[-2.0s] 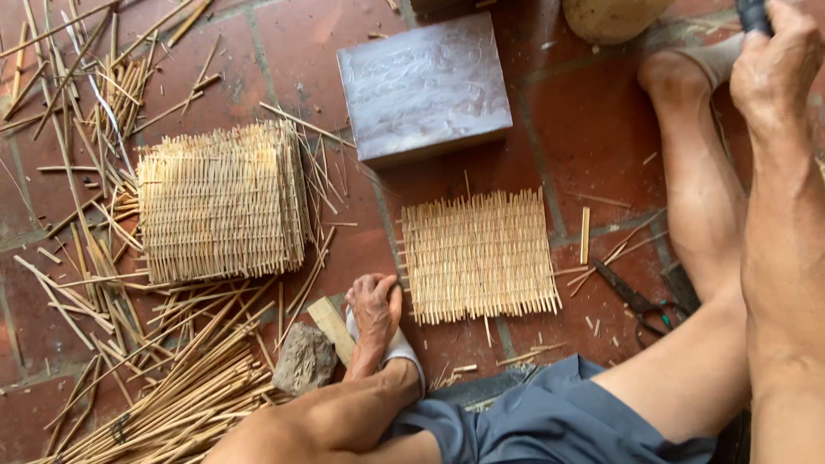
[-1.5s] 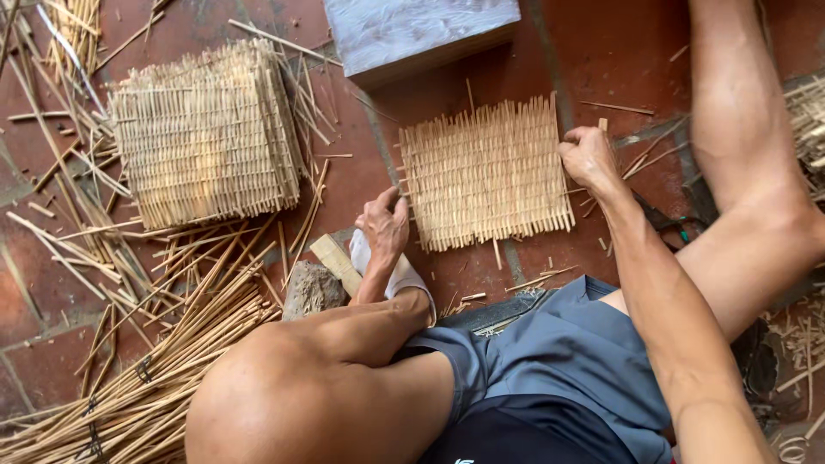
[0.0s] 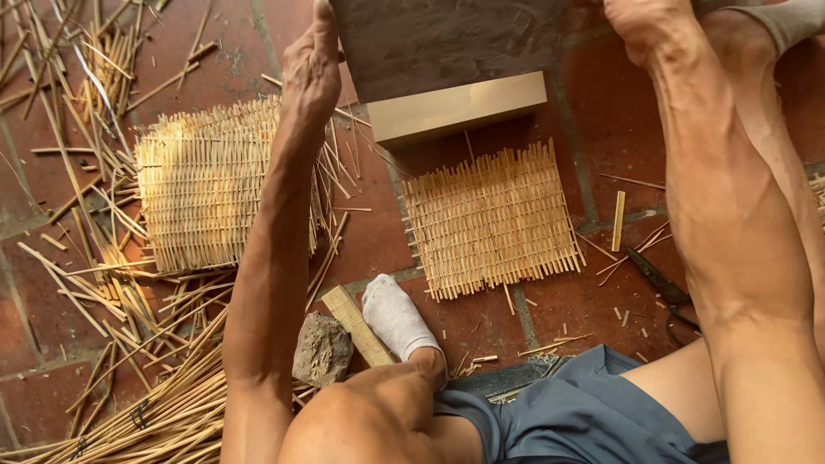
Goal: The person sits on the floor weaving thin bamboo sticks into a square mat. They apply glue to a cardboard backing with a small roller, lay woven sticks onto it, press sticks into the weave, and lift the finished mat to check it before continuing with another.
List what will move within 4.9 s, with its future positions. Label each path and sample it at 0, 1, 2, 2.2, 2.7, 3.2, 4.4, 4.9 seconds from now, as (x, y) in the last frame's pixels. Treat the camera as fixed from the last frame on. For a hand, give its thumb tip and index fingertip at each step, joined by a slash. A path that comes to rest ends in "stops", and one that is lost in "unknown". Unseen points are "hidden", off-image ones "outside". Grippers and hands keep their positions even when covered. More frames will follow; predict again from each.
glue-coated cardboard sheet: (454, 41) (482, 224) (491, 210) (490, 210) (491, 210) (490, 212) (496, 211) (500, 213)
woven bamboo mat: (491, 220) (491, 220) (491, 220) (491, 220) (491, 220) (491, 220) (491, 220) (528, 304)
left hand: (316, 14)/(345, 30) (401, 257)/(390, 236) (414, 245)/(412, 220) (412, 245)/(415, 220) (410, 246)/(413, 217) (433, 249)/(425, 228) (487, 250)/(469, 201) (487, 255)/(465, 206)

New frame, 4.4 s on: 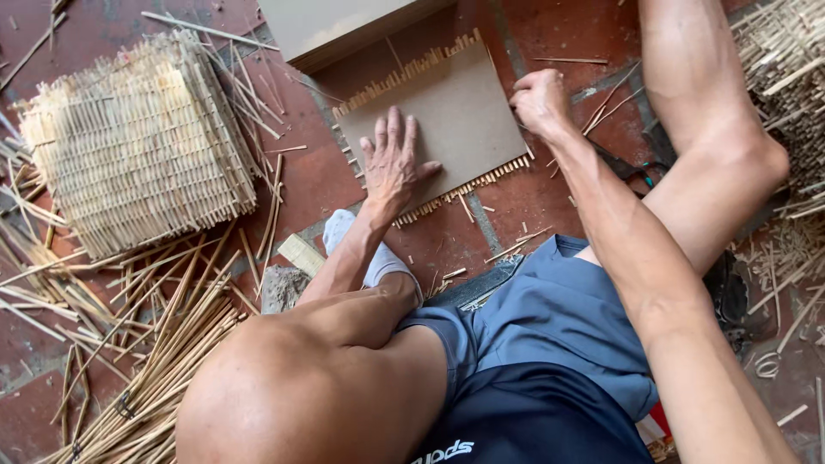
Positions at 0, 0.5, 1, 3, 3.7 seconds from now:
glue-coated cardboard sheet: (438, 124) (441, 122) (377, 180) hidden hidden
woven bamboo mat: (464, 189) (473, 194) (381, 165) outside outside
left hand: (437, 166)/(408, 117) (437, 171)/(403, 122) (342, 181)/(355, 173) outside outside
right hand: (513, 93)/(513, 83) (499, 106)/(500, 98) (465, 198)/(471, 190) outside outside

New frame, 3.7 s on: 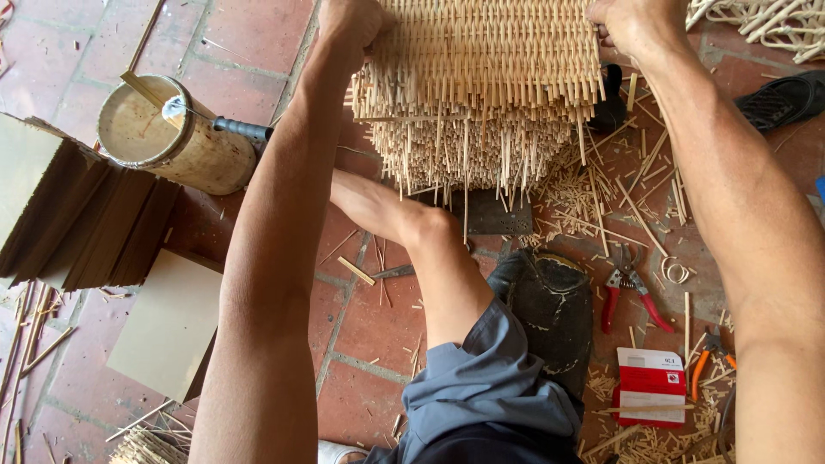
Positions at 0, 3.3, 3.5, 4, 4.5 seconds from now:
woven bamboo mat: (477, 52) (434, 57) hidden hidden hidden
left hand: (398, 8)/(392, 17) (195, 201)/(189, 192) (141, 406)/(140, 397) outside outside
right hand: (599, 6)/(604, 5) (408, 128)/(404, 128) (324, 293)/(325, 287) (345, 324)/(338, 318) (341, 307)/(332, 297)

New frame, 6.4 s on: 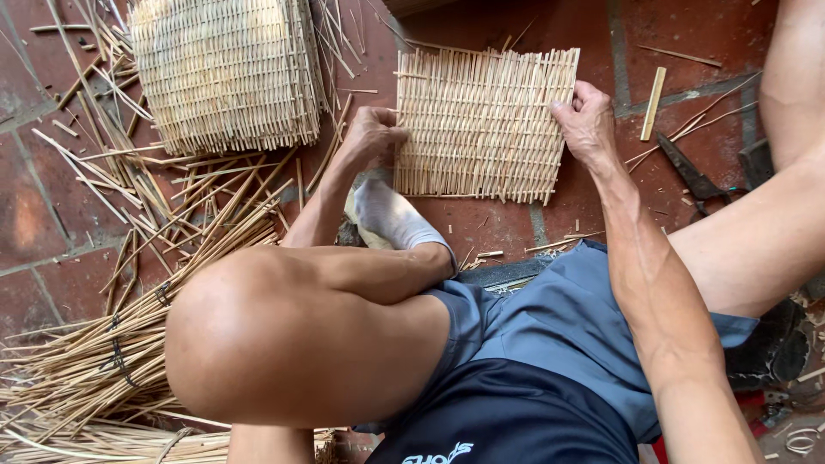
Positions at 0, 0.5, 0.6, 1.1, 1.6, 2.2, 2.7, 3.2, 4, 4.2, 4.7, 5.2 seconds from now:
woven bamboo mat: (481, 125) (465, 146) (462, 146) (465, 141) (466, 138) (464, 143) (464, 143) (464, 129) (515, 40) (525, 37) (479, 91) (454, 109)
left hand: (405, 131)/(404, 130) (393, 157)/(389, 160) (390, 161)/(388, 163) (387, 155)/(389, 154) (389, 154)/(389, 154) (403, 137)/(397, 132) (452, 150)/(454, 121) (389, 128)/(379, 117) (396, 48)/(405, 33) (403, 57)/(409, 46) (401, 81)/(401, 68) (378, 125)/(377, 118)
right hand: (553, 102)/(556, 99) (535, 130)/(546, 123) (533, 132)/(540, 123) (540, 124)/(546, 111) (540, 119)/(545, 105) (543, 119)/(546, 102) (502, 118)/(507, 81) (541, 116)/(543, 103) (628, 33)/(642, 11) (642, 29)/(656, 6) (560, 82)/(565, 65) (543, 100)/(547, 91)

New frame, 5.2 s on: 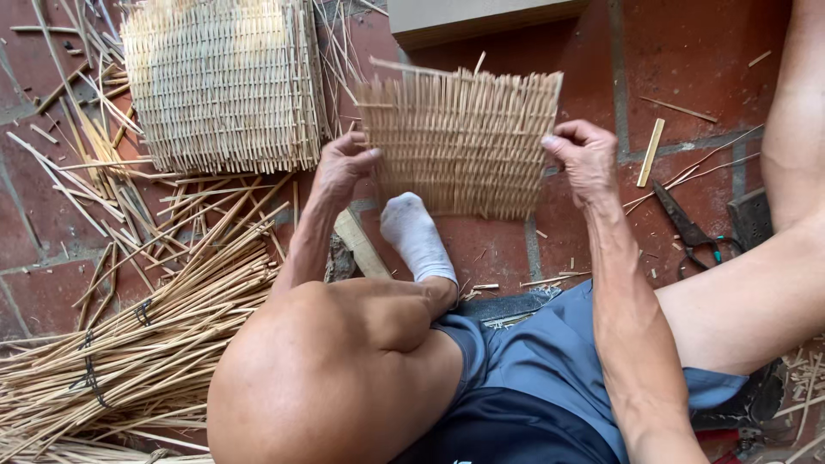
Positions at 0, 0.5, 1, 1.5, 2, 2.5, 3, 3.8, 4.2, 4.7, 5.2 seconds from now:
woven bamboo mat: (458, 144) (485, 128) (463, 168) (462, 182) (468, 191) (459, 189) (461, 191) (459, 188) (461, 187) stops
short flat bamboo strip: (650, 152) (650, 152) (650, 152) (650, 152) (650, 152) (637, 166) (543, 102) (514, 100) (511, 91) (513, 87) (573, 138)
left hand: (378, 151)/(377, 144) (383, 156)/(376, 121) (382, 171)/(382, 167) (380, 157)/(375, 159) (438, 124)/(435, 120) (504, 217)/(515, 171) (499, 226)/(520, 192) (501, 228)/(519, 194) (503, 234)/(518, 182) (505, 230)/(514, 173) (464, 132)/(465, 122)
right hand: (544, 138)/(548, 130) (573, 172)/(589, 132) (543, 196)/(546, 192) (544, 170)/(546, 167) (528, 158)/(528, 143) (645, 159)/(654, 147) (552, 88)/(545, 91) (522, 93)/(517, 91) (520, 85)/(517, 80) (519, 85)/(520, 78) (587, 110)/(594, 83)

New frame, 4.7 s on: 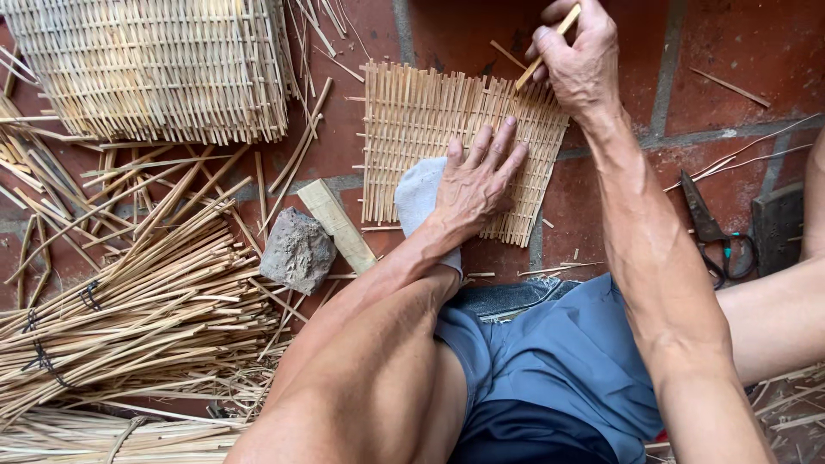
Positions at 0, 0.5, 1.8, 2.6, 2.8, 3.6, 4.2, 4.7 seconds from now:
short flat bamboo strip: (548, 48) (615, 129) stops
thin bamboo stick: hidden hidden (539, 110) (555, 98) (535, 110) (510, 85) (450, 124) hidden
left hand: (503, 204)/(522, 141) (467, 87)/(469, 73) (461, 93)/(482, 82) (467, 98)/(471, 97) (457, 97)/(464, 93) (488, 90)/(486, 91) (468, 85)/(492, 75) (468, 76)/(469, 86)
right hand: (542, 29)/(543, 19) (621, 70)/(637, 34) (523, 100)/(516, 99) (534, 92)/(532, 96) (513, 110)/(509, 110) (502, 93)/(495, 93) (484, 105)/(484, 103) (488, 86)/(486, 94)

